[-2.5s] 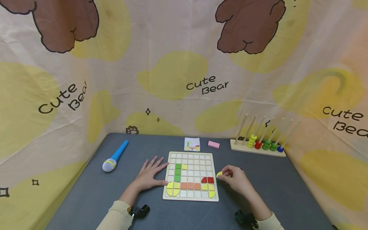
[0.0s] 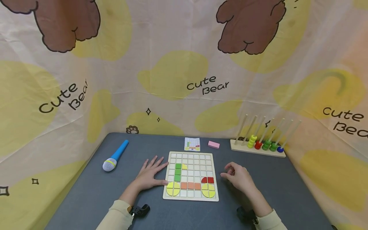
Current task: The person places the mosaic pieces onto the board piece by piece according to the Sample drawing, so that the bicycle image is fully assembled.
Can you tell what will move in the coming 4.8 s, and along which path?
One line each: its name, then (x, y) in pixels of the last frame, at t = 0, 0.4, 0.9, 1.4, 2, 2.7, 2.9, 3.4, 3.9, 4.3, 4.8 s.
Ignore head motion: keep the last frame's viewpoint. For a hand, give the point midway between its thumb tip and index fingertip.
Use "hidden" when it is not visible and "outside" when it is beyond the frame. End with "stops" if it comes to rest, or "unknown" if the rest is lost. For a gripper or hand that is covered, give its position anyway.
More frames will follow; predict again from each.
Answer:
small blue mosaic piece: hidden hidden (241, 171) hidden hidden (223, 177) (218, 177) (206, 179) (193, 191) stops
right hand: (222, 173) (234, 169) (238, 172) (238, 177) (236, 178) (218, 179) (213, 179) (201, 182) (190, 194) stops

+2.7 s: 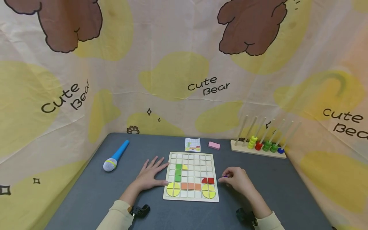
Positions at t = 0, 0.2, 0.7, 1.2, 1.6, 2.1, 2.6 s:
small blue mosaic piece: (224, 178) (219, 177) (207, 179) (194, 191) (191, 191) stops
right hand: (219, 179) (213, 179) (202, 182) (190, 194) stops

